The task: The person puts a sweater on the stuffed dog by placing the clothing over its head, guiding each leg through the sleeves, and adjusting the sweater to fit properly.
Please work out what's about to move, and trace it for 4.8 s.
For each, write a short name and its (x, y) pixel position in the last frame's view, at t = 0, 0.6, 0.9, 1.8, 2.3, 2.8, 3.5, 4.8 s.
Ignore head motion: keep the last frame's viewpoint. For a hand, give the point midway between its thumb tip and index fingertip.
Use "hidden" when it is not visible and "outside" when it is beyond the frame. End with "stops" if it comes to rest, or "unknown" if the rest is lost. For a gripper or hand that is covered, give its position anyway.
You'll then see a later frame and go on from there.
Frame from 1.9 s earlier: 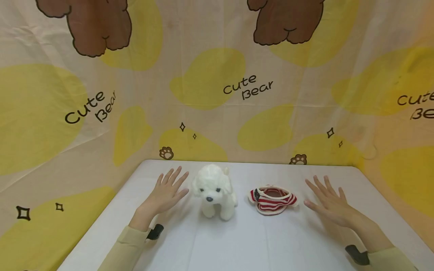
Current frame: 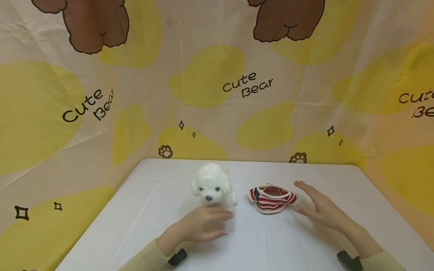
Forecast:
red and white striped sweater: (271, 199) (271, 199) (274, 200) (274, 201) (280, 198) (263, 175) (216, 162) (208, 175)
left hand: (226, 225) (262, 211) (263, 194) (259, 194) (262, 188) (243, 164) (197, 148) (188, 163)
right hand: (293, 196) (289, 196) (288, 195) (289, 198) (296, 190) (282, 168) (232, 156) (224, 166)

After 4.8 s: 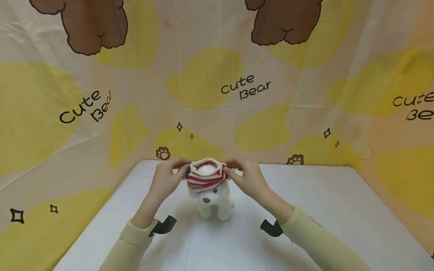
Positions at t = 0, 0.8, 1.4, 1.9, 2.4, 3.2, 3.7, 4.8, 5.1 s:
red and white striped sweater: (206, 177) (205, 176) (207, 179) (210, 186) (211, 192) (209, 188) (209, 185) (210, 183) (209, 181)
left hand: (186, 164) (188, 184) (191, 188) (190, 193) (193, 196) (195, 173) (201, 173) (182, 179) (192, 189)
right hand: (222, 167) (220, 184) (221, 189) (225, 199) (228, 204) (216, 174) (216, 175) (232, 179) (223, 186)

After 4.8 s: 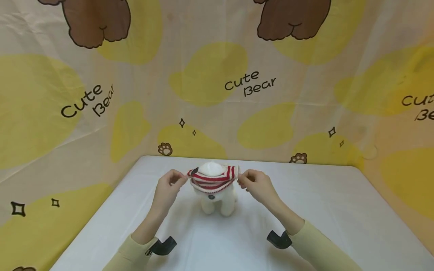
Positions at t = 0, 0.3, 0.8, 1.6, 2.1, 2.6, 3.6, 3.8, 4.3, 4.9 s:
white stuffed dog: (215, 193) (215, 193) (215, 193) (218, 191) (217, 191) (218, 190) (221, 186) (222, 186) stops
red and white striped sweater: (213, 181) (212, 179) (214, 179) (218, 182) (218, 178) (219, 179) (221, 182) (223, 184) stops
left hand: (184, 177) (194, 186) (198, 187) (200, 187) (201, 182) (204, 180) (208, 188) (209, 189) (208, 190) (196, 180)
right hand: (235, 178) (226, 184) (225, 184) (230, 186) (229, 181) (226, 185) (230, 185) (232, 186) (233, 189) (243, 179)

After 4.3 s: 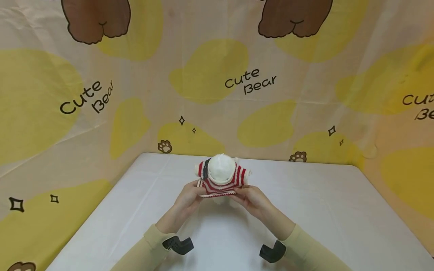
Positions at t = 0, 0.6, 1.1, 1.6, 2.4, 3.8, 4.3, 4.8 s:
white stuffed dog: (221, 183) (223, 181) (223, 178) (225, 180) (227, 179) stops
red and white striped sweater: (222, 185) (222, 184) (222, 184) (224, 185) (227, 186) (229, 191) (231, 190) (232, 188)
left hand: (207, 188) (195, 178) (213, 166) (213, 170) (212, 169) (225, 173) (226, 171) (228, 170)
right hand: (232, 188) (242, 178) (227, 166) (232, 168) (235, 167) (240, 172) (236, 196) (237, 191)

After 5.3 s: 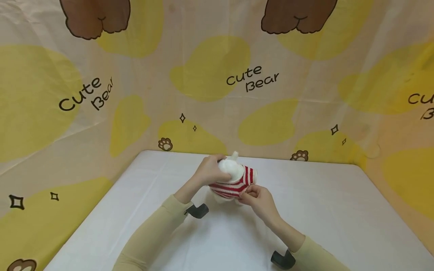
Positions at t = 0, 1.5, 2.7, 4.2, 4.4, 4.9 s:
right hand: (238, 196) (235, 192) (235, 197) (255, 179) (251, 172) (250, 177)

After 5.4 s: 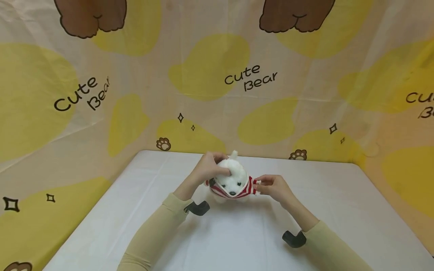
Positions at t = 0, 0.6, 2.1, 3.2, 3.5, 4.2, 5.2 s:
red and white striped sweater: (240, 192) (241, 195) (232, 188) (229, 191) (230, 191) (234, 187) (233, 188)
left hand: (228, 168) (231, 168) (217, 173) (207, 182) (213, 181) (211, 177) (223, 169)
right hand: (251, 184) (249, 190) (237, 164) (236, 166) (239, 165) (257, 171) (246, 173)

